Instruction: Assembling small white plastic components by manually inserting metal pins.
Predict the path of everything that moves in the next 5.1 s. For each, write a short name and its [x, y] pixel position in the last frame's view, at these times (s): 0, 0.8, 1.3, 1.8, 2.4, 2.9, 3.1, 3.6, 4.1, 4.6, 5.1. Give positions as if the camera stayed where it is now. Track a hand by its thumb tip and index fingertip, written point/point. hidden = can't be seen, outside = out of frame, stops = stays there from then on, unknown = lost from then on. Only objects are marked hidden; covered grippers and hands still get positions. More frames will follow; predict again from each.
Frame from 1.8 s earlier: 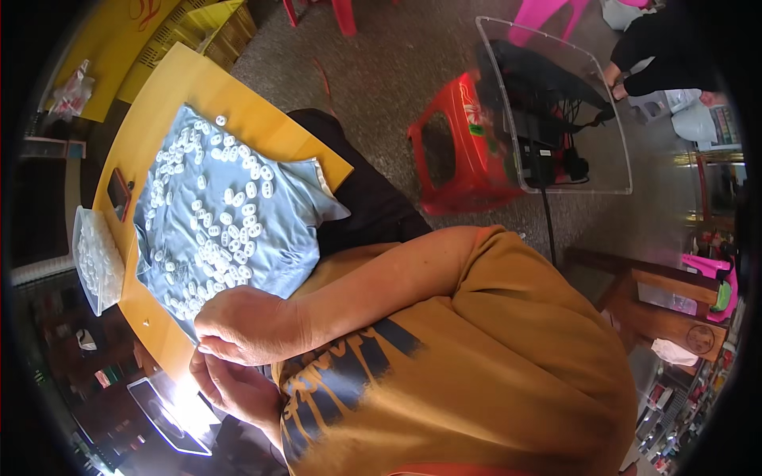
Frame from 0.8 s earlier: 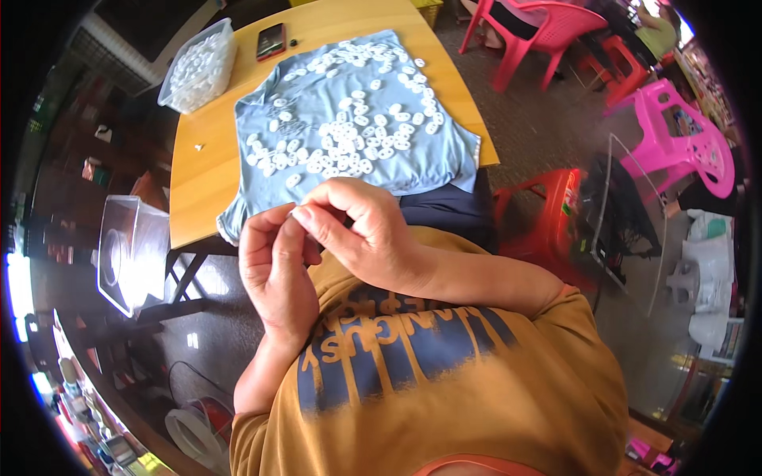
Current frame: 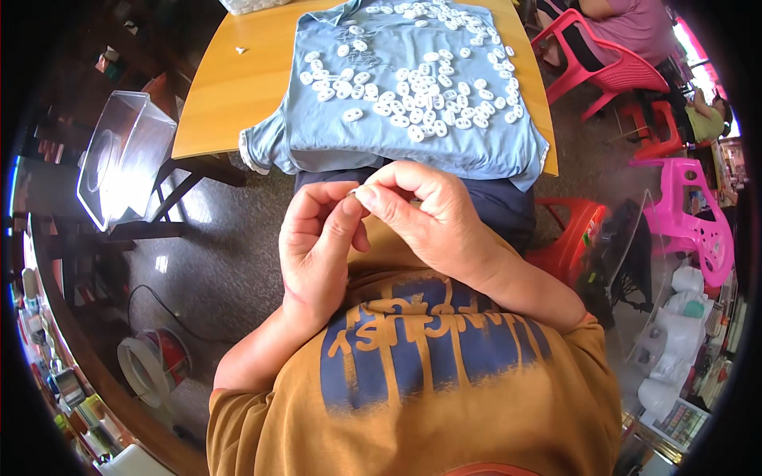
white plastic two-hole insert: [354, 192] [355, 189] [339, 174] [383, 188] [389, 198] [395, 197] [400, 199] [401, 201] [410, 205] stops
small metal spring: hidden [368, 189] [353, 170] [397, 183] [402, 192] [409, 194] [414, 195] [415, 197] hidden hidden hidden
white oval plastic housing: hidden hidden [391, 139] [403, 187] [411, 192] [432, 187] [433, 192] [431, 193] [426, 201] stops
left hand: [351, 202]/[353, 191] [351, 196]/[355, 183] [332, 178]/[336, 167] [371, 193]/[380, 181] [375, 200]/[381, 190] [385, 200]/[390, 190] [388, 198]/[393, 189] [397, 206]/[400, 195] [401, 214]/[407, 198] stops
right hand: [368, 196]/[371, 201] [407, 123]/[413, 123] [408, 140]/[398, 136] [422, 184]/[398, 181] [423, 204]/[400, 186] [443, 186]/[427, 167] [447, 188]/[426, 169] [445, 194]/[428, 171] [441, 199]/[420, 180] [446, 202]/[427, 181] [445, 200]/[431, 185]

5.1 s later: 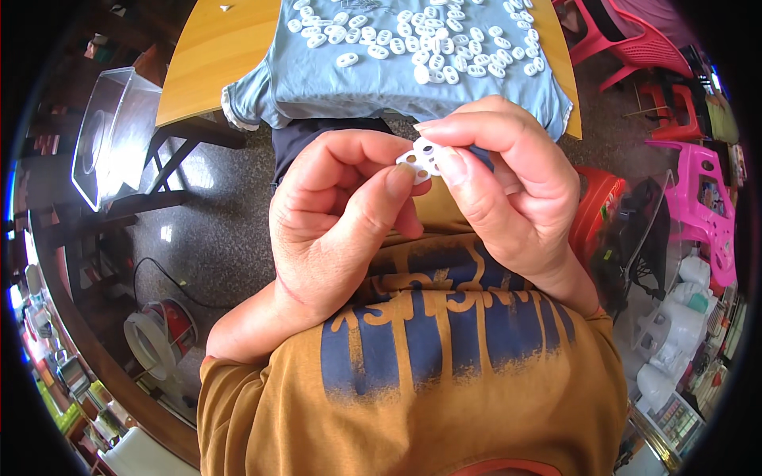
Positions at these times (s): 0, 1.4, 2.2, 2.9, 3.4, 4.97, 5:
white plastic two-hole insert: [413, 165] [411, 170] [410, 166] [404, 153] [409, 164] [426, 172] [426, 172]
white oval plastic housing: [430, 155] [426, 156] [439, 139] [432, 142] [437, 143] [434, 150] [434, 151]
left hand: [400, 177]/[405, 154] [403, 176]/[394, 145] [403, 185]/[397, 141] [405, 171]/[403, 145] [406, 175]/[402, 150] [409, 198]/[404, 111] [408, 199]/[405, 113]
right hand: [456, 154]/[436, 133] [454, 156]/[430, 134] [469, 140]/[444, 117] [463, 143]/[439, 119] [465, 151]/[449, 123] [445, 194]/[429, 122] [445, 194]/[429, 122]

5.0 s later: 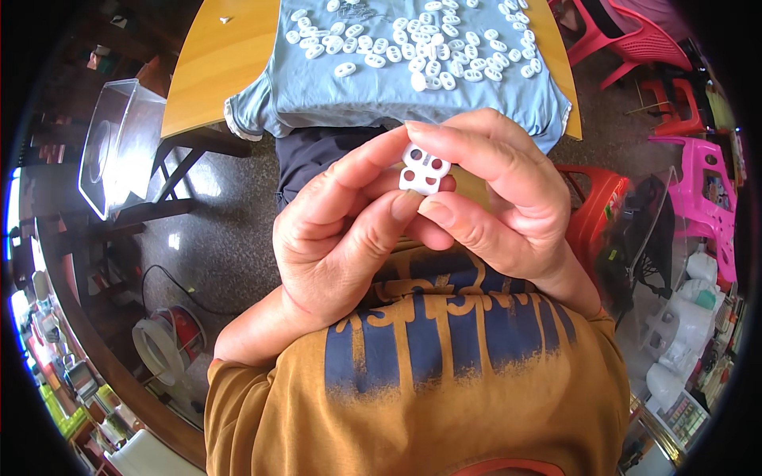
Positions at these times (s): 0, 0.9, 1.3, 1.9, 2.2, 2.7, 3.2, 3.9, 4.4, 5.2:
white plastic two-hole insert: [419, 180] [426, 186] [424, 195] [425, 201] [428, 200] [428, 202] [398, 197] [397, 187] [396, 179] [424, 213]
white oval plastic housing: [425, 159] [432, 167] [431, 176] [437, 176] [435, 182] [434, 185] [414, 188] [381, 179] [400, 170] [426, 195]
left hand: [402, 207]/[397, 123] [409, 211]/[409, 140] [409, 218]/[413, 146] [409, 221]/[413, 145] [411, 220]/[417, 146] [410, 227]/[415, 151] [388, 214]/[389, 164] [362, 187]/[362, 164] [370, 185]/[374, 152] [403, 230]/[398, 168]
right hand: [438, 201]/[418, 132] [448, 205]/[417, 139] [459, 196]/[418, 147] [464, 187]/[425, 151] [463, 192]/[425, 157] [447, 220]/[418, 155] [430, 209]/[417, 150] [395, 207]/[399, 159] [418, 203]/[415, 147] [435, 217]/[430, 163]

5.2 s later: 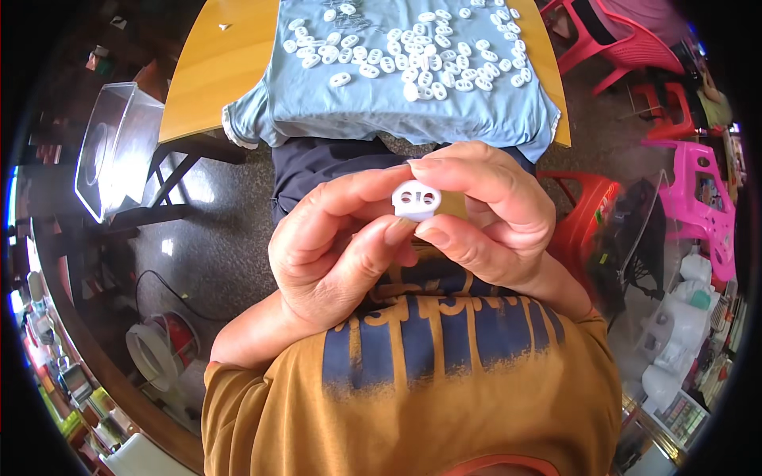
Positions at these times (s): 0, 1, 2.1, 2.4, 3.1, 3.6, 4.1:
white plastic two-hole insert: [414, 214] [338, 101] hidden hidden hidden hidden hidden
white oval plastic housing: [416, 198] [340, 95] hidden hidden hidden hidden hidden
yellow wooden table: [357, 26] [357, 26] [357, 26] outside outside outside outside
light blue shirt cloth: [399, 59] [399, 59] [399, 59] [400, 42] [405, 49] stops
left hand: [394, 231]/[390, 172] [326, 100]/[333, 93] [225, 123]/[241, 122] [239, 108]/[258, 108] [239, 105]/[250, 98] stops
right hand: [424, 218]/[419, 166] [406, 169]/[391, 151] [486, 100]/[450, 110] [487, 97]/[466, 94] [486, 99]/[461, 105] [484, 103]/[457, 115] [495, 97]/[449, 116]

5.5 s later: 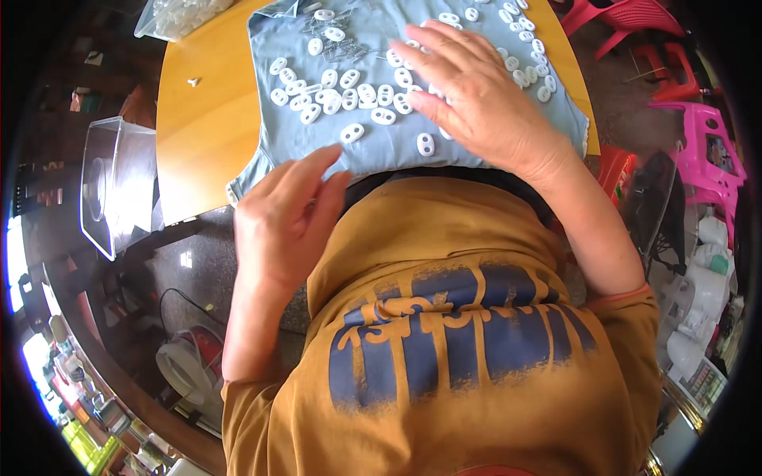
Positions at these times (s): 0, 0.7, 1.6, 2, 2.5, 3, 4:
white plastic two-hole insert: hidden hidden hidden hidden [388, 138] [405, 169] [414, 176]
small metal spring: hidden hidden hidden hidden [405, 141] [420, 174] [434, 175]
left hand: [335, 180]/[330, 156] [353, 111]/[345, 105] [368, 86]/[356, 84] [344, 69]/[338, 70] [357, 131]/[371, 132] [390, 180]/[400, 141] [405, 189]/[410, 153]
right hand: [416, 96]/[406, 52] [415, 72]/[401, 60] [396, 43]/[401, 43] [392, 45]/[395, 44] [429, 132]/[425, 93] [446, 179]/[443, 135] [455, 186]/[448, 145]

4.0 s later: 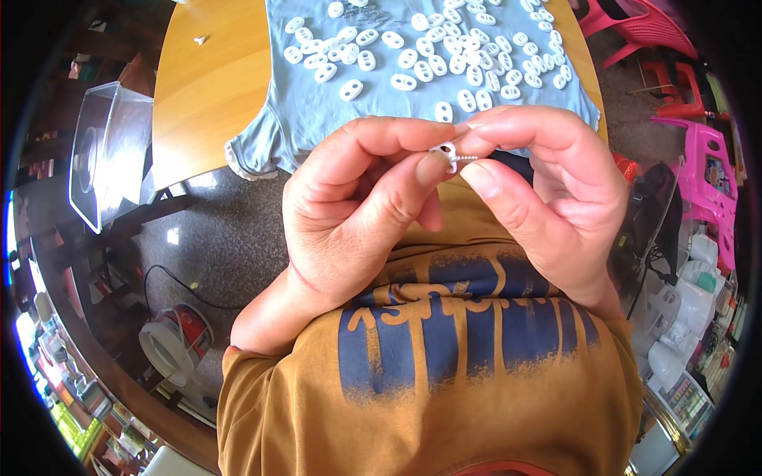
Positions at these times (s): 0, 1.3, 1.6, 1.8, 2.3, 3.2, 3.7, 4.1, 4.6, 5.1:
white plastic two-hole insert: [444, 156] [380, 147] [377, 144] [372, 135] [407, 147] [405, 138] [424, 141] [429, 144] [440, 145] [443, 151]
small metal spring: [466, 157] [394, 143] [394, 139] [387, 130] [426, 140] [423, 132] [441, 137] hidden hidden hidden
white oval plastic housing: [404, 82] [408, 75] [401, 72] [402, 67] [453, 122] [446, 129] [461, 128] [453, 135] [461, 135] [460, 134]
left hand: [434, 169]/[443, 132] [372, 153]/[374, 134] [368, 150]/[373, 132] [363, 142]/[366, 121] [395, 147]/[393, 123] [395, 142]/[401, 122] [411, 143]/[412, 123] [422, 156]/[420, 128] [422, 163]/[423, 122] [424, 175]/[422, 127]
right hand: [485, 172]/[487, 128] [423, 81]/[432, 79] [416, 77]/[431, 81] [420, 71]/[433, 77] [489, 104]/[448, 92] [472, 128]/[433, 118] [484, 118]/[441, 105] [472, 134]/[444, 99] [483, 142]/[462, 106] [482, 142]/[461, 115]

